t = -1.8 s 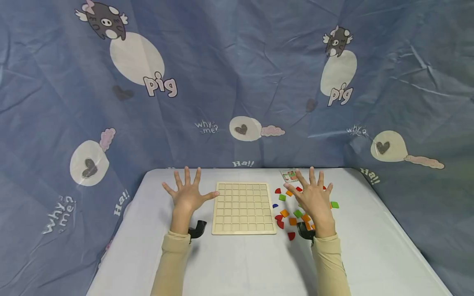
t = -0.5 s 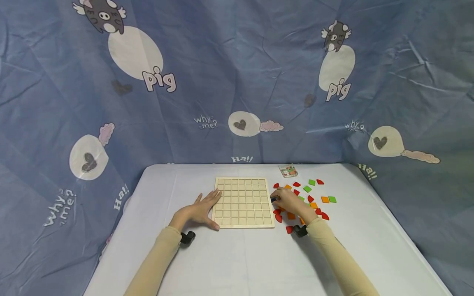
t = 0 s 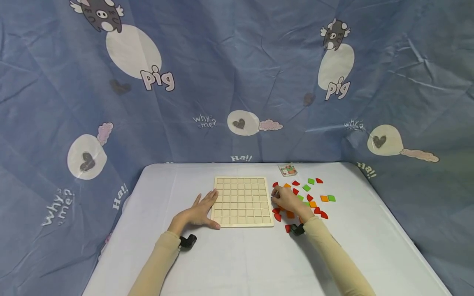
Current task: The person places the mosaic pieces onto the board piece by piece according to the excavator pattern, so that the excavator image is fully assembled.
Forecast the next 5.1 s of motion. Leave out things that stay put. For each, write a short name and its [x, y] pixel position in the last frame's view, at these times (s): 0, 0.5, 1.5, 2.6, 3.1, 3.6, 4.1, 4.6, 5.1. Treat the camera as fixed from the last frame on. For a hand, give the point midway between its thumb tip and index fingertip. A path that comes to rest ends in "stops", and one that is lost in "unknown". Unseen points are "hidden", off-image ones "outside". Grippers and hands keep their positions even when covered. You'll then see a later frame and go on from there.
blue mosaic piece: [272, 198] [273, 196] [267, 190] stops
right hand: [267, 198] [268, 196] [261, 193] [257, 192] [261, 188] [257, 191] [268, 185] [282, 188] [282, 189]

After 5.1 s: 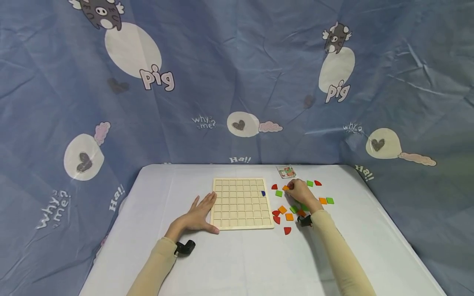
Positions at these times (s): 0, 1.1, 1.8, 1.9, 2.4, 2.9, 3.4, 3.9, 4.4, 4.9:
orange square tile: [286, 188] [264, 199] stops
green square tile: [278, 193] hidden hidden hidden hidden [279, 193] [279, 193] [261, 193] [254, 194] [254, 194]
right hand: [281, 190] [260, 200] [258, 200] [258, 200] [266, 192] [274, 193] [273, 194] [257, 193] [250, 194] [249, 194]

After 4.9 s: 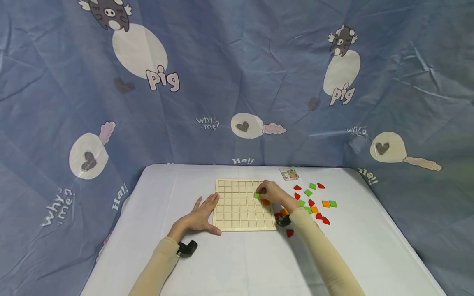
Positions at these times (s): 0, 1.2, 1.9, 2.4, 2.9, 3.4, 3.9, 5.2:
green square tile: [308, 192] hidden [305, 193] [279, 194] [258, 201] stops
right hand: [252, 195] [298, 191] [298, 194] [273, 195] [252, 202] [252, 202] [252, 202] [297, 186]

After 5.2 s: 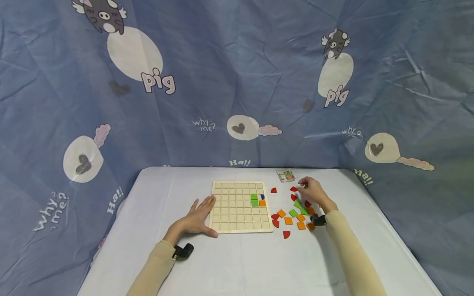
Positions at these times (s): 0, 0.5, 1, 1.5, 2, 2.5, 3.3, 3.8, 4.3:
green square tile: hidden [309, 187] [307, 190] [280, 191] [248, 203] stops
right hand: [293, 187] [303, 188] [301, 191] [274, 192] [244, 203] [242, 204] [254, 200] [287, 202] [292, 205]

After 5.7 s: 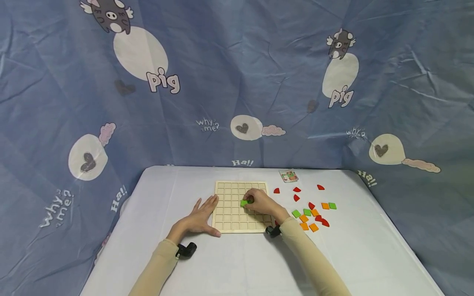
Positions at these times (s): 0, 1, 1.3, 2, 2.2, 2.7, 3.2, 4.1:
green square tile: [295, 214] [295, 214] [296, 214] [296, 213] [295, 212] [270, 203] [244, 198] [242, 197]
right hand: [239, 204] [248, 204] [269, 209] [291, 215] [290, 214] [265, 204] [238, 198] [242, 193]

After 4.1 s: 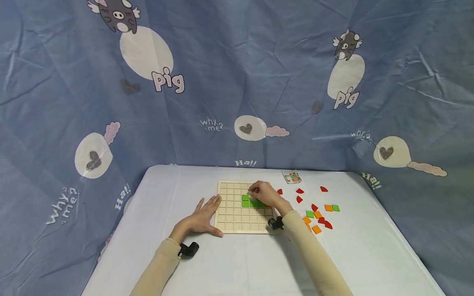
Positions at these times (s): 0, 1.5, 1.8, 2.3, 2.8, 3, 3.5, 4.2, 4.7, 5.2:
red quarter-circle tile: [299, 199] [299, 199] [299, 199] [299, 199] [300, 199] [298, 198] [297, 199] [279, 197] [253, 197] [253, 198]
right hand: [245, 193] [254, 197] [262, 197] [291, 203] [293, 200] [292, 200] [293, 200] [274, 198] [248, 197] [248, 198]

